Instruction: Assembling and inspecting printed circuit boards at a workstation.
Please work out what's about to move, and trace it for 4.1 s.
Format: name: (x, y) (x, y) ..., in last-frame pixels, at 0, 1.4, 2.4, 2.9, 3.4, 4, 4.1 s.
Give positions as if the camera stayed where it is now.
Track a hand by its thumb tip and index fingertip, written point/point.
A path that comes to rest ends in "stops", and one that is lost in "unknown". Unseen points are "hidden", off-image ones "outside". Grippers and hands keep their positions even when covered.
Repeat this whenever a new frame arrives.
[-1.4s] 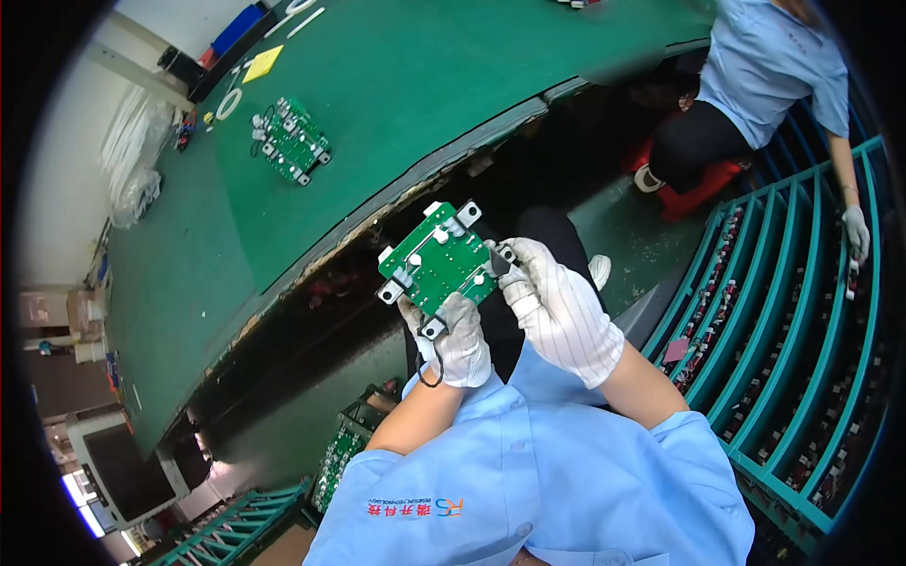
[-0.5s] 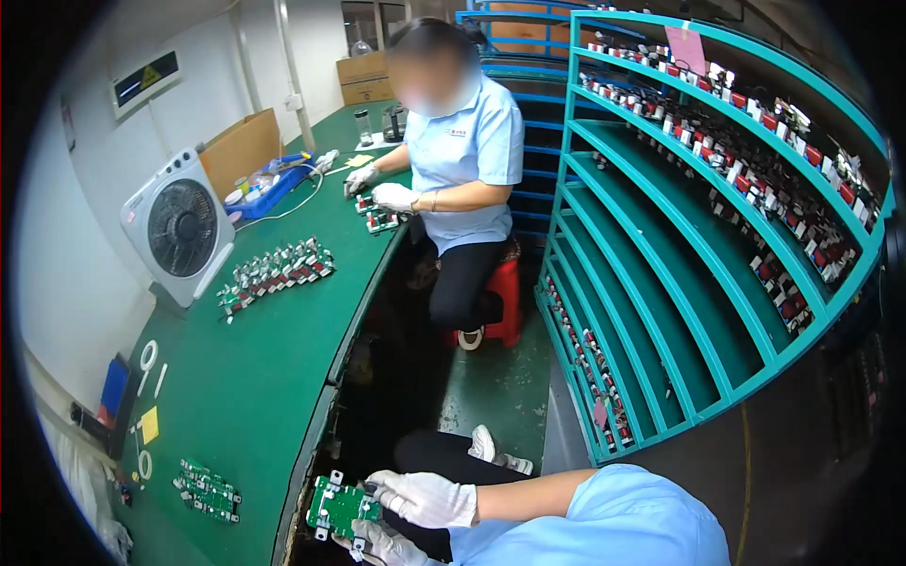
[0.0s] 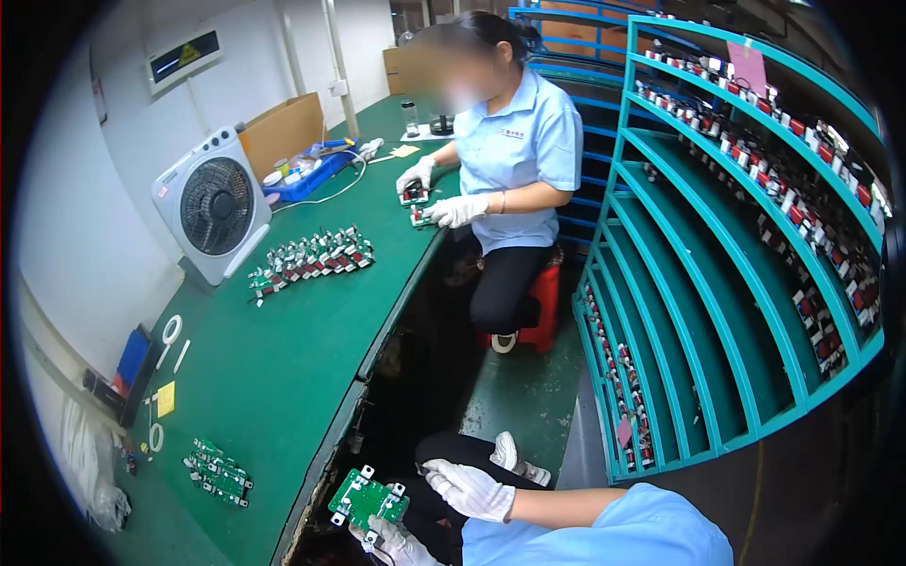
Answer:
green circuit board with metal tabs and black wire: (368, 504) (395, 501) (382, 515) (402, 500) (412, 520) (220, 505) (216, 507)
dark scraper blade with white-wrapped handle: (423, 470) (410, 478) (408, 491) (430, 445) hidden hidden hidden
left hand: (380, 507)/(365, 501) (396, 520)/(384, 508) (386, 533)/(371, 514) (390, 509)/(402, 502) (394, 527)/(388, 501) (238, 502)/(217, 487) (236, 508)/(212, 492)
right hand: (431, 483)/(426, 469) (419, 486)/(410, 470) (416, 497)/(399, 474) (435, 445)/(429, 442) (433, 495)/(435, 492) (410, 501)/(414, 497) (407, 503)/(412, 497)

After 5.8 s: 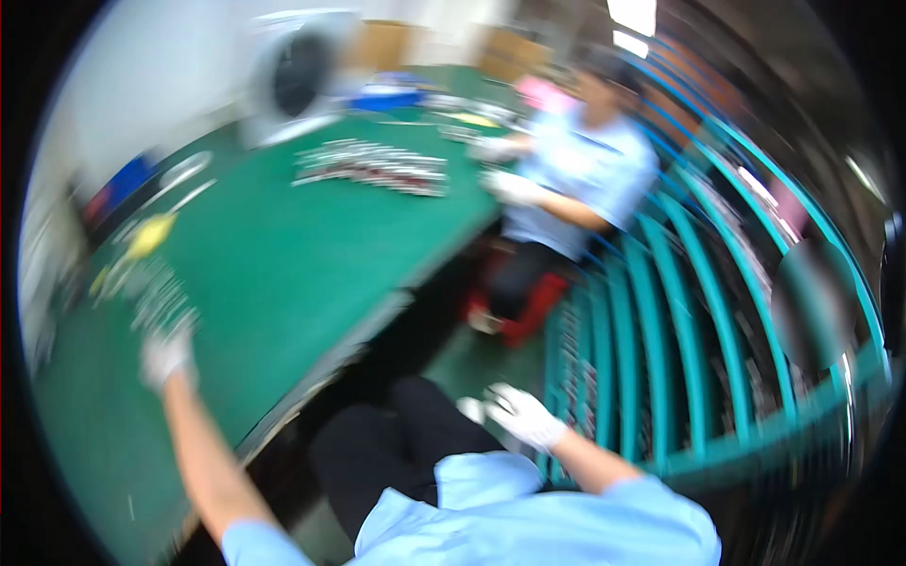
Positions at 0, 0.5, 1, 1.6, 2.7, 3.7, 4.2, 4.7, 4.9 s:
green circuit board with red capacitors and black wire: hidden hidden hidden (777, 311) (447, 436) (423, 442) (422, 478) (422, 491) (418, 491)
dark scraper blade with white-wrapped handle: hidden hidden hidden hidden hidden (500, 412) (488, 441) (484, 458) (481, 459)
left hand: (188, 323)/(162, 334) (160, 316)/(136, 319) (150, 352)/(143, 347) (149, 361)/(142, 357) (385, 437)/(408, 406) (383, 440)/(418, 429) (378, 442)/(430, 418) (349, 451)/(408, 424) (348, 451)/(407, 424)
right hand: (486, 410)/(487, 393) (756, 347)/(762, 346) (775, 312)/(777, 324) (780, 305)/(783, 309) (468, 437)/(473, 431) (484, 416)/(473, 423) (470, 456)/(458, 455) (462, 469)/(455, 477) (465, 469)/(453, 479)

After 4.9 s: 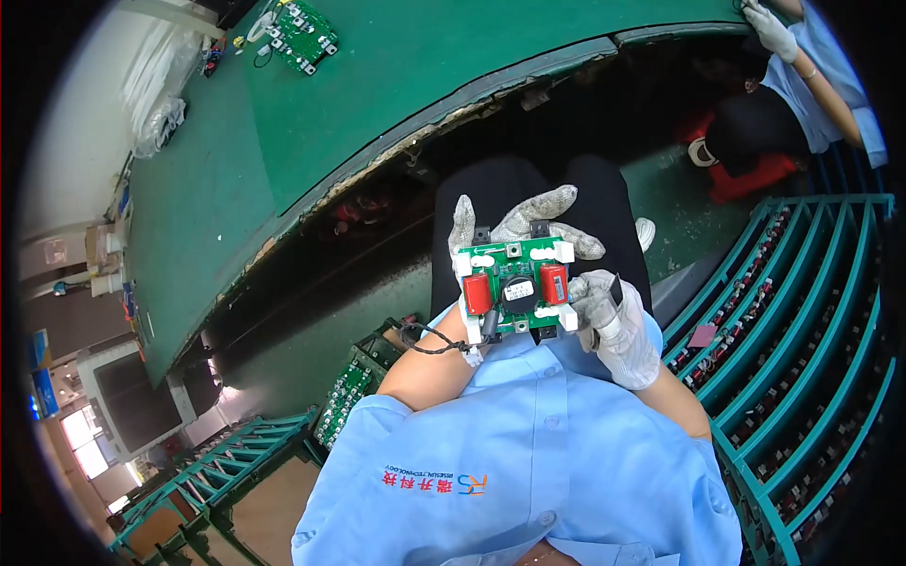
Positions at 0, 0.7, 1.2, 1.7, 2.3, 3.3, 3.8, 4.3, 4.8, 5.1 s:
green circuit board with red capacitors and black wire: (515, 287) (524, 272) (518, 292) (566, 268) (540, 256) (575, 275) (581, 270) (574, 266) (568, 269) (561, 277)
dark scraper blade with white-wrapped handle: (616, 293) (619, 281) (592, 325) (653, 265) (702, 275) (660, 251) (665, 246) (661, 245) (654, 249) (647, 260)
left hand: (454, 196)/(551, 191) (494, 199)/(564, 183) (506, 225)/(547, 197) (499, 221)/(514, 171) (518, 260)/(541, 227) (520, 274)/(550, 242) (525, 265)/(570, 248) (523, 256)/(571, 249) (484, 223)/(580, 248) (478, 235)/(571, 247)
right hand: (588, 292)/(569, 297) (586, 295)/(567, 284) (541, 346)/(555, 323) (632, 259)/(611, 242) (680, 263)/(650, 270) (636, 246)/(616, 243) (640, 240)/(623, 238) (633, 242)/(619, 239) (625, 244)/(610, 243) (621, 252)/(611, 244)

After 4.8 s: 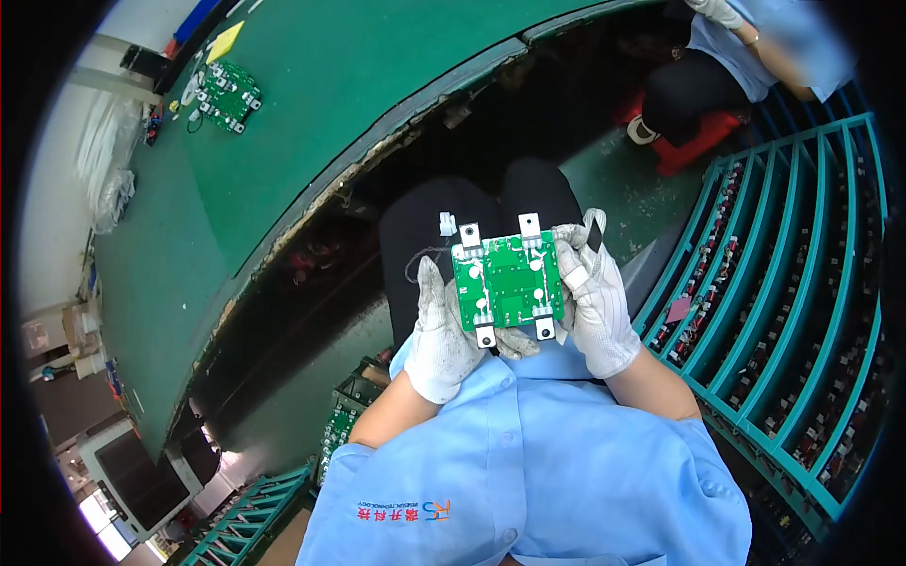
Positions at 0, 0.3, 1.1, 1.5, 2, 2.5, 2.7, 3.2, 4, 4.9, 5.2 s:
green circuit board with red capacitors and black wire: (508, 280) (502, 290) (512, 290) (480, 284) (469, 274) (475, 261) (473, 255) (464, 241) (337, 259) (339, 235) (336, 249)
dark scraper blade with white-wrapped handle: (593, 241) (589, 254) hidden hidden hidden hidden hidden hidden (502, 209) (412, 208) (375, 206)
left hand: (413, 254)/(519, 257) (409, 267)/(510, 257) (485, 268)/(502, 265) (443, 259)/(465, 272) (405, 256)/(476, 235) (403, 244)/(470, 226) (404, 241)/(457, 223) (395, 226)/(447, 212) (323, 264)/(326, 247) (322, 233)/(331, 214) (309, 243)/(321, 217)
right hand: (561, 243)/(548, 244) (558, 252)/(549, 246) (542, 262)/(538, 251) (503, 279)/(492, 255) (501, 261)/(508, 230) (509, 249)/(503, 227) (506, 241)/(504, 221) (493, 226)/(494, 214) (501, 219)/(496, 212) (430, 212)/(429, 205) (383, 203)/(395, 192)

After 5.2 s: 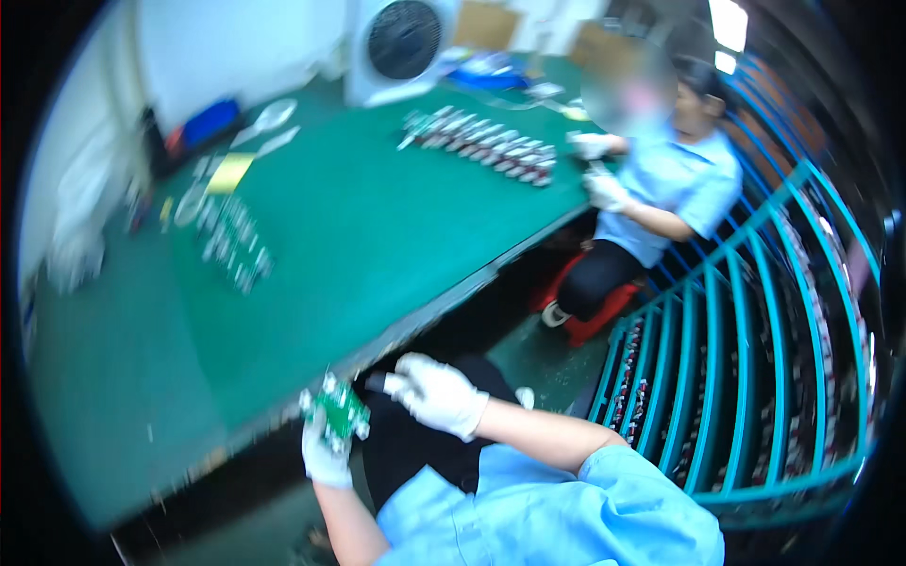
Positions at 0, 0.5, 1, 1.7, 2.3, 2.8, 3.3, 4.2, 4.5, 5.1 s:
green circuit board with red capacitors and black wire: (338, 412) (346, 395) stops
dark scraper blade with white-wrapped handle: (388, 383) (327, 372) (331, 375) (326, 375) (326, 372) (330, 374) (332, 380) (321, 374) stops
left hand: (316, 402)/(323, 380) (296, 391)/(323, 374) stops
right hand: (397, 382)/(404, 374) (345, 377)/(340, 364) (344, 377)/(343, 367) (346, 383)/(342, 378) (342, 378)/(343, 373) (345, 378)/(343, 371) (343, 377)/(347, 371) (324, 366)/(318, 362) (324, 368)/(322, 361) (327, 373)/(329, 365)

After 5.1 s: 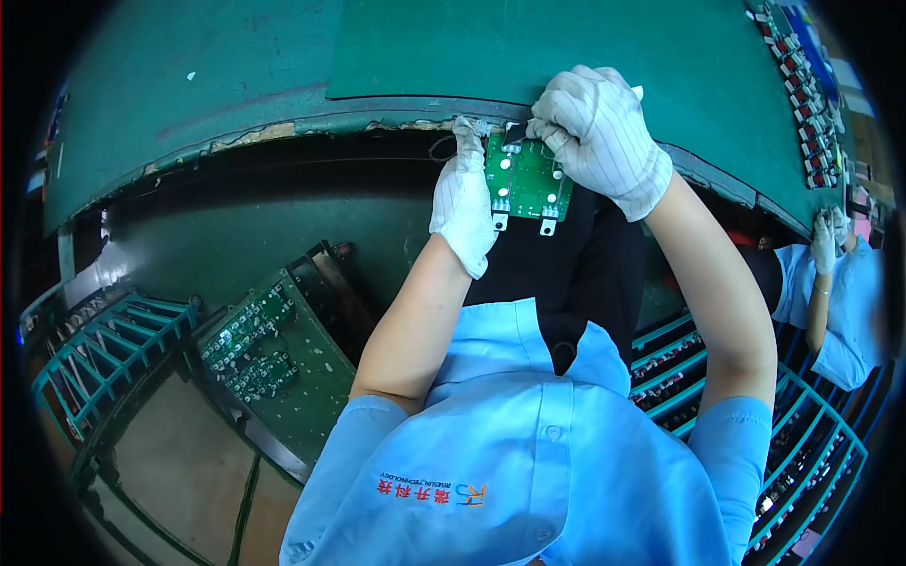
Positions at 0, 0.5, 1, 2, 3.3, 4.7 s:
dark scraper blade with white-wrapped handle: (527, 130) (525, 130) (583, 125) (575, 130) (617, 193) (587, 131)
left hand: (451, 118)/(512, 133) (453, 121)/(502, 128) (452, 118)/(513, 127) (448, 116)/(502, 120) (444, 116)/(496, 120) (469, 118)/(511, 127)
right hand: (534, 128)/(548, 122) (535, 127)/(546, 124) (594, 127)/(611, 129) (587, 132)/(599, 141) (583, 171)/(616, 132) (597, 151)/(599, 152)

